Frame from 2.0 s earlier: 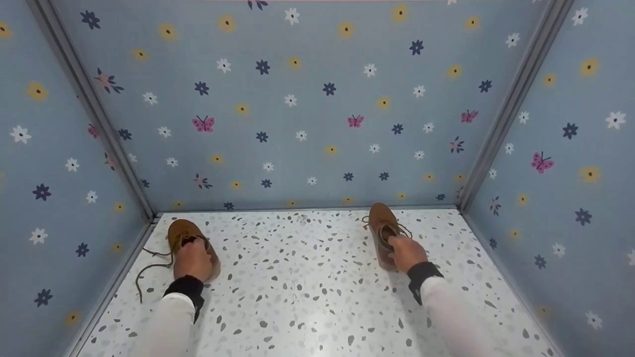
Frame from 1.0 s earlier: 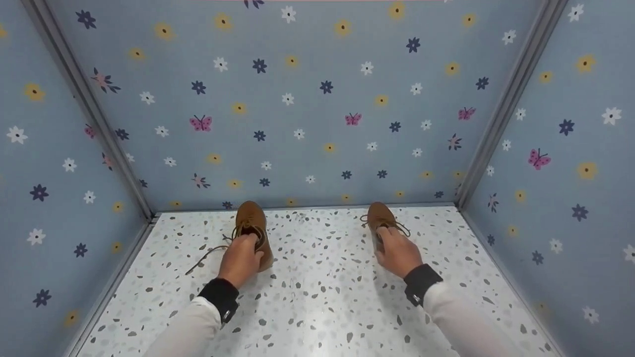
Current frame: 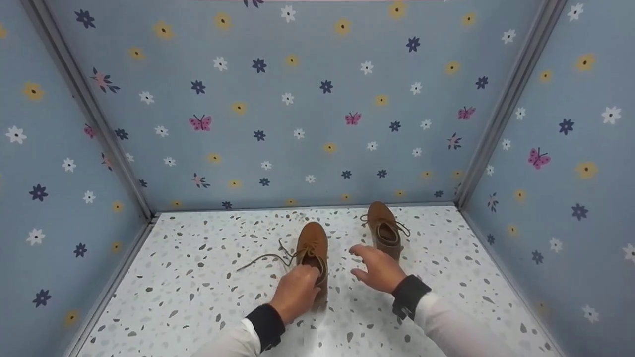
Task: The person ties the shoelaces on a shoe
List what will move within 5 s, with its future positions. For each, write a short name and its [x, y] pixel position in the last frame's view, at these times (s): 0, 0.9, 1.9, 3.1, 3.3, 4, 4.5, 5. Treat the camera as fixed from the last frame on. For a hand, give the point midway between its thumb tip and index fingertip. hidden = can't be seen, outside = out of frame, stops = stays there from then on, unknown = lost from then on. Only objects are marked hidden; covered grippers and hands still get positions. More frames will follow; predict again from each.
brown lace-up shoe: [313, 260] [325, 273] [325, 275] [328, 275] [328, 280] stops
left hand: [312, 279] [330, 298] [331, 300] [326, 290] [312, 278] [305, 271] [306, 273] [303, 277]
right hand: [343, 257] [323, 262] [332, 243] [355, 226] [357, 230] [358, 253] [364, 249] [367, 245]

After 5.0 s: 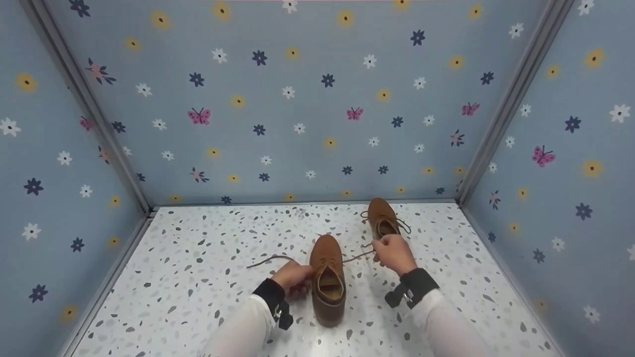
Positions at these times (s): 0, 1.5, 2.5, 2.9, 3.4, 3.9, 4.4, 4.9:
left hand: [303, 274] [311, 233] [325, 245] [326, 243] [332, 246] [334, 251] [334, 253] [331, 248]
right hand: [367, 242] [366, 248] [368, 245] [365, 236] [357, 229] [347, 219] [341, 214] [349, 240]

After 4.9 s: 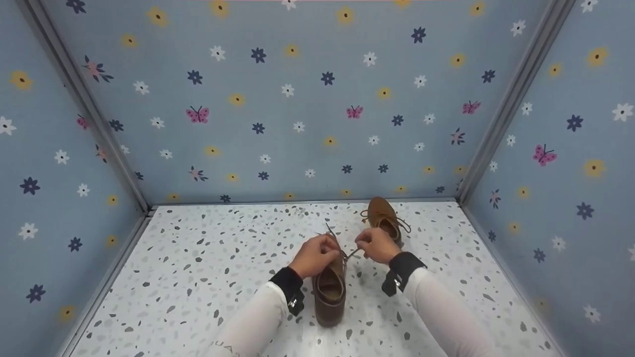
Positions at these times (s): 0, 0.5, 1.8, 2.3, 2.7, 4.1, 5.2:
left hand: [330, 247] [329, 245] [321, 252] [319, 253] stops
right hand: [349, 239] [339, 258] [356, 256] [357, 256] [356, 256] [353, 254] [362, 255]

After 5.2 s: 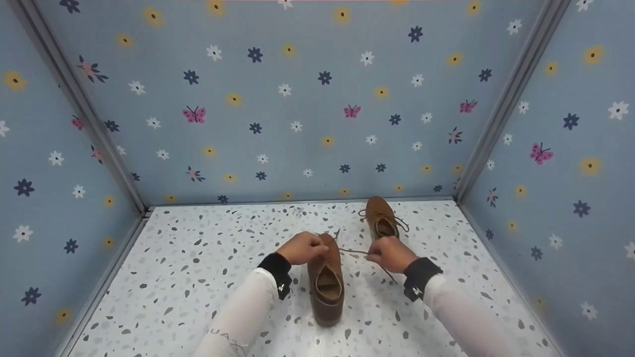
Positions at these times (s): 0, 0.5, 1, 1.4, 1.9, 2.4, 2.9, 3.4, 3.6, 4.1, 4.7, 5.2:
right hand: [360, 254] [348, 241] [345, 238] [346, 235] [343, 241] [333, 265] [326, 264] [340, 262] [347, 256] [349, 244] [331, 247] [327, 247]

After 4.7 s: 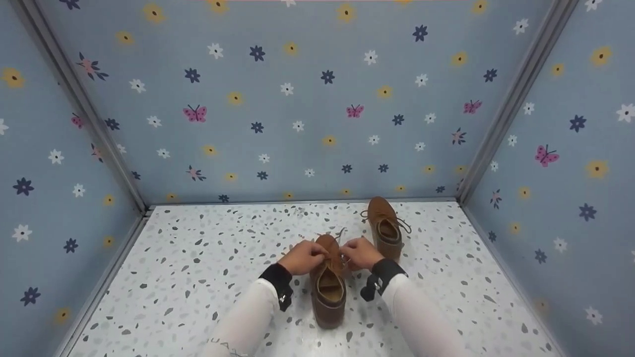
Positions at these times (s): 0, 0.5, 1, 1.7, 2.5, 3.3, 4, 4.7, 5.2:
left hand: [320, 252] [319, 253] [320, 255] [320, 255] [320, 255] [312, 247] [305, 231] [301, 232] [301, 228]
right hand: [333, 248] [328, 248] [330, 249] [329, 255] [328, 252] [338, 231] [342, 225] [345, 224] [345, 222]

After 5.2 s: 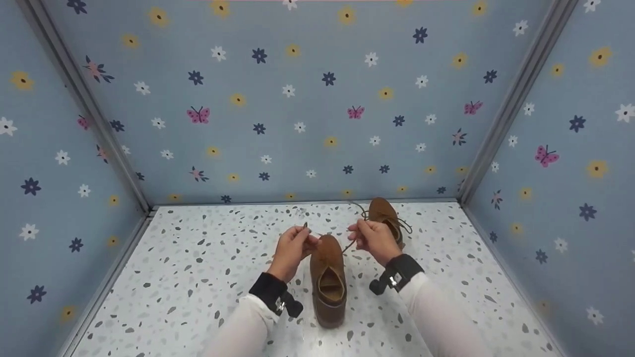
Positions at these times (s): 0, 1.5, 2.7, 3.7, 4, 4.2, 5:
left hand: [303, 227] [295, 232] [292, 241] [289, 243] [289, 240] [288, 239] [292, 245]
right hand: [346, 221] [362, 218] [369, 228] [364, 243] [364, 241] stops

